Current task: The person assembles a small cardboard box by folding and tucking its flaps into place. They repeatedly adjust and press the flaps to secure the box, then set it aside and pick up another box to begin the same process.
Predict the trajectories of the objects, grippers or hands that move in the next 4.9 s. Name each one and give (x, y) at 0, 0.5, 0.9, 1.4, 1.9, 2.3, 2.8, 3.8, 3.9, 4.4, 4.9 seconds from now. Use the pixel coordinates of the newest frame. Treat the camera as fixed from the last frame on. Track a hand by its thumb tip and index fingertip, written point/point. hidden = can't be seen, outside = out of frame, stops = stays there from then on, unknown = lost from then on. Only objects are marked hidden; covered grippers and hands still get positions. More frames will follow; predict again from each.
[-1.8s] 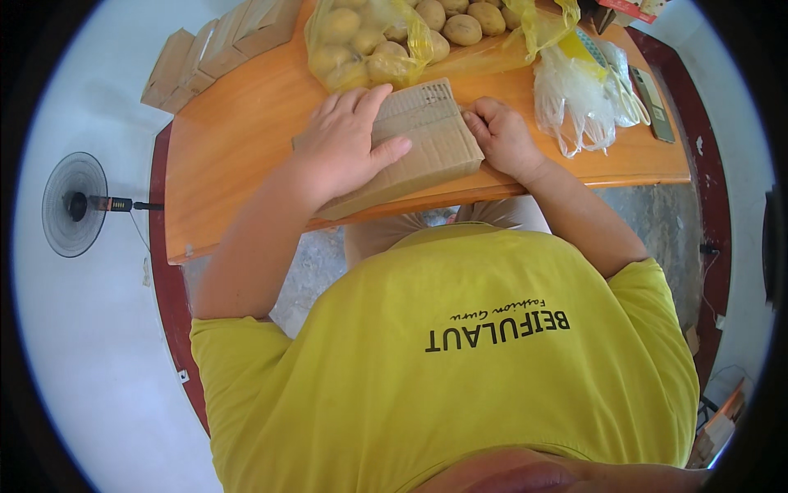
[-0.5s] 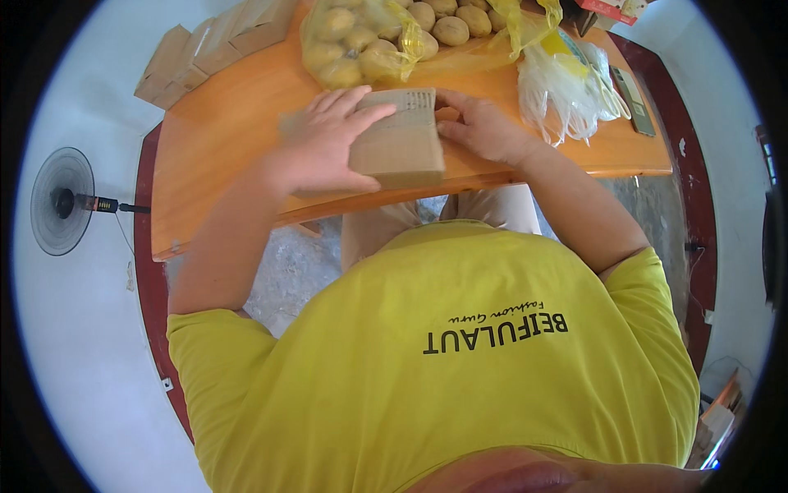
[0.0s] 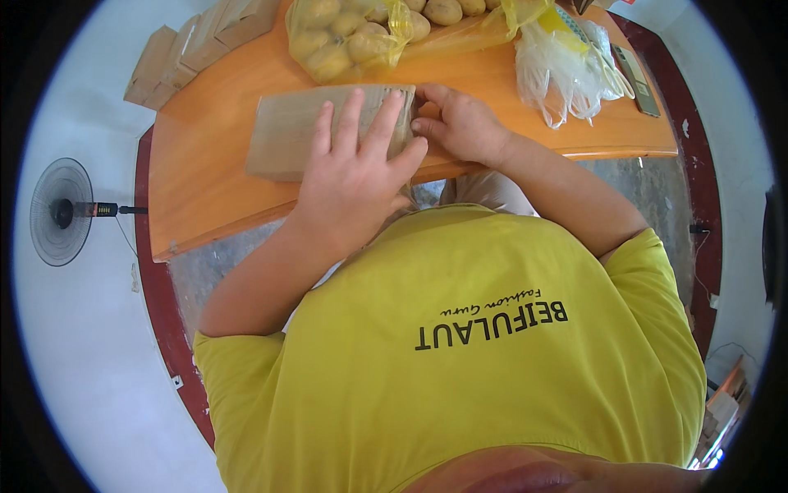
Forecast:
left hand: (392, 196)/(418, 142) (387, 183)/(403, 140) (389, 182)/(406, 140) (396, 178)/(407, 143) (398, 173)/(405, 149) (399, 177)/(403, 152) (397, 172)/(405, 147) (400, 167)/(400, 149) (398, 171)/(403, 145) (401, 170)/(399, 158) (399, 172)/(393, 169)
right hand: (415, 125)/(414, 95) (415, 122)/(412, 94) (407, 128)/(411, 98) (414, 131)/(414, 100) (416, 124)/(414, 106) (415, 125)/(416, 106) (406, 128)/(405, 108) (411, 134)/(407, 101) (411, 135)/(409, 98) (403, 138)/(411, 105) (404, 145)/(410, 101)

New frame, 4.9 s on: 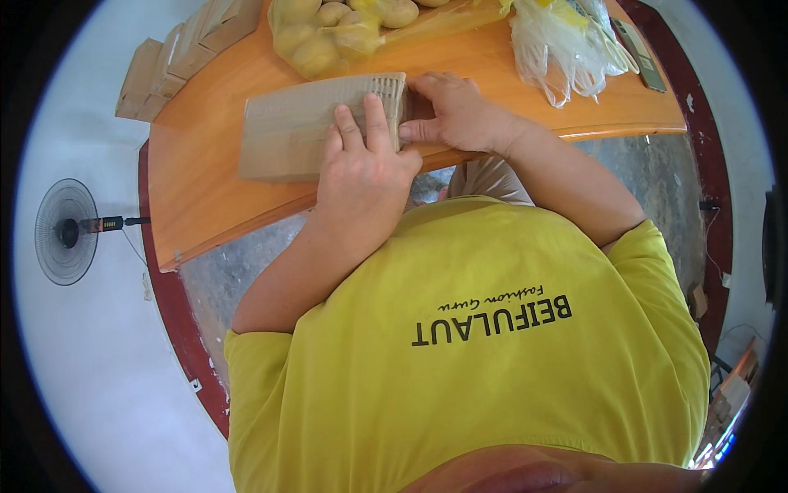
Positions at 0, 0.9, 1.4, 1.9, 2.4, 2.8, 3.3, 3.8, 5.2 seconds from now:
left hand: (397, 164)/(390, 162) (398, 164)/(393, 158) (398, 166)/(399, 156) (398, 164)/(397, 156) (399, 165)/(404, 153) (398, 163)/(395, 160) (399, 164)/(393, 161) (398, 167)/(400, 156) (399, 167)/(405, 153)

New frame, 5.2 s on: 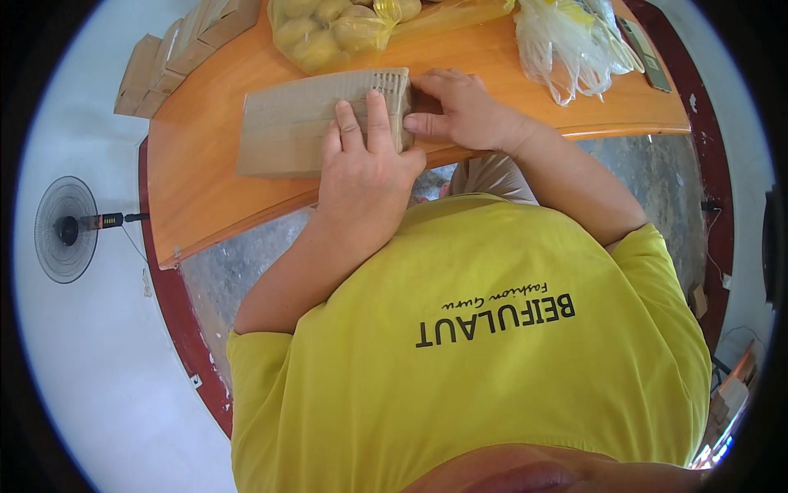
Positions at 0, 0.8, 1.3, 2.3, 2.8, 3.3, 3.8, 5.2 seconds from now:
left hand: (401, 164)/(407, 150) (397, 153)/(406, 118) (397, 160)/(404, 125) (397, 156)/(402, 124) (396, 163)/(403, 127) (396, 156)/(403, 126) (398, 159)/(406, 125) (398, 159)/(407, 120)
right hand: (407, 127)/(407, 82) (405, 113)/(407, 92) (413, 107)/(407, 82) (402, 103)/(405, 92) (404, 101)/(407, 91) (407, 106)/(408, 89) (410, 106)/(410, 87) (404, 108)/(408, 90)

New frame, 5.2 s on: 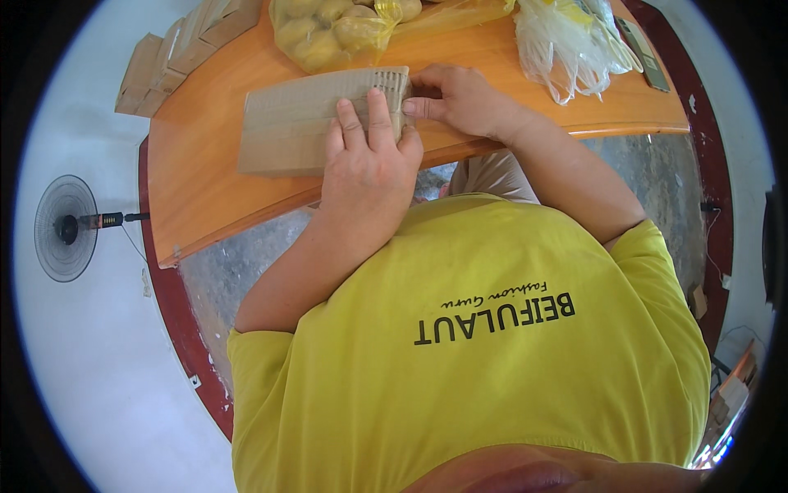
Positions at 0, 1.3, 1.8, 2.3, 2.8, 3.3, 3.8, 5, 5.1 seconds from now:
left hand: (398, 157)/(408, 118) (398, 159)/(409, 119) (397, 162)/(410, 120) (400, 162)/(410, 138) (401, 159)/(408, 143) (393, 179)/(390, 135) (410, 175)/(385, 125) (400, 179)/(396, 143) (398, 176)/(397, 143)
right hand: (404, 107)/(408, 89) (407, 110)/(408, 91) (405, 113)/(408, 91) (407, 116)/(408, 89) (409, 125)/(408, 84) (405, 129)/(409, 85) (423, 145)/(409, 90) (372, 101)/(386, 81) (362, 100)/(385, 82)

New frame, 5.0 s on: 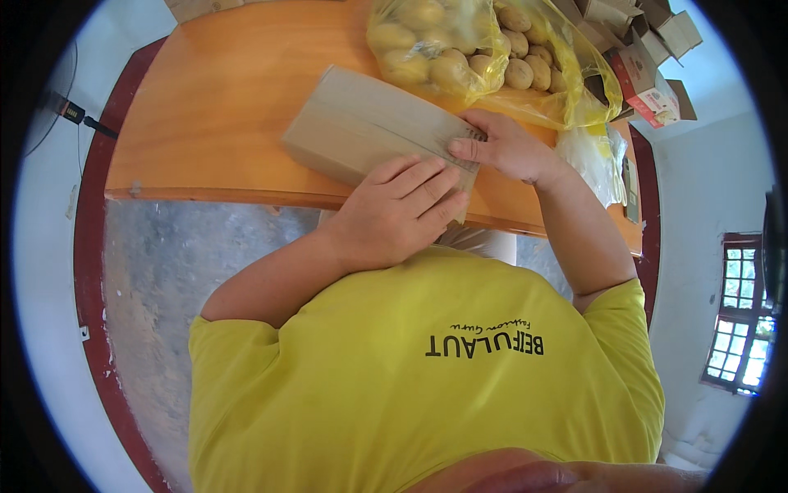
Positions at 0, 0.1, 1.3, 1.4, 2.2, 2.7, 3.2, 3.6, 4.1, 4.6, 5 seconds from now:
left hand: (435, 226)/(457, 197) (435, 223)/(457, 197) (438, 218)/(458, 198) (438, 219)/(460, 198) (430, 218)/(457, 196) (430, 223)/(458, 196) (437, 220)/(442, 173) (381, 181)/(377, 139) (338, 149)/(327, 115) (352, 152)/(325, 105) (435, 213)/(411, 139)
right hand: (446, 148)/(449, 132) (436, 142)/(446, 132) (316, 90)/(365, 88) (312, 89)/(361, 87) (420, 136)/(424, 108) (447, 151)/(446, 113) (461, 153)/(455, 122) (471, 167)/(458, 125) (474, 169)/(458, 132) (469, 170)/(457, 135) (466, 169)/(456, 136)

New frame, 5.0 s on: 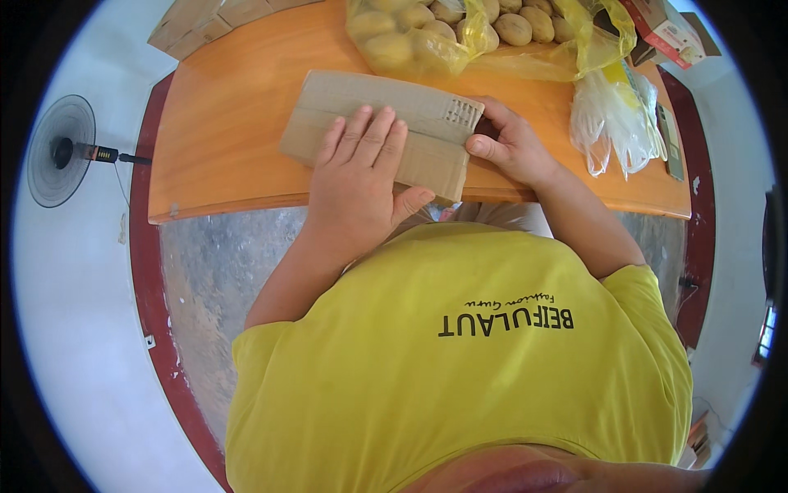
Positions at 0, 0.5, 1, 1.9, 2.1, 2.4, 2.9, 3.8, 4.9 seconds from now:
left hand: (432, 194)/(396, 124) (454, 208)/(442, 146) (454, 210)/(461, 161) (453, 208)/(462, 175) (454, 206)/(460, 175) (455, 205)/(459, 180) (455, 192)/(454, 179) (385, 188)/(387, 131) (381, 188)/(381, 126)
right hand: (463, 142)/(455, 109) (461, 141)/(453, 112) (461, 140)/(452, 112) (463, 146)/(452, 109) (454, 146)/(448, 115) (453, 141)/(450, 115) (451, 134)/(447, 112) (460, 142)/(456, 117) (467, 181)/(479, 160)

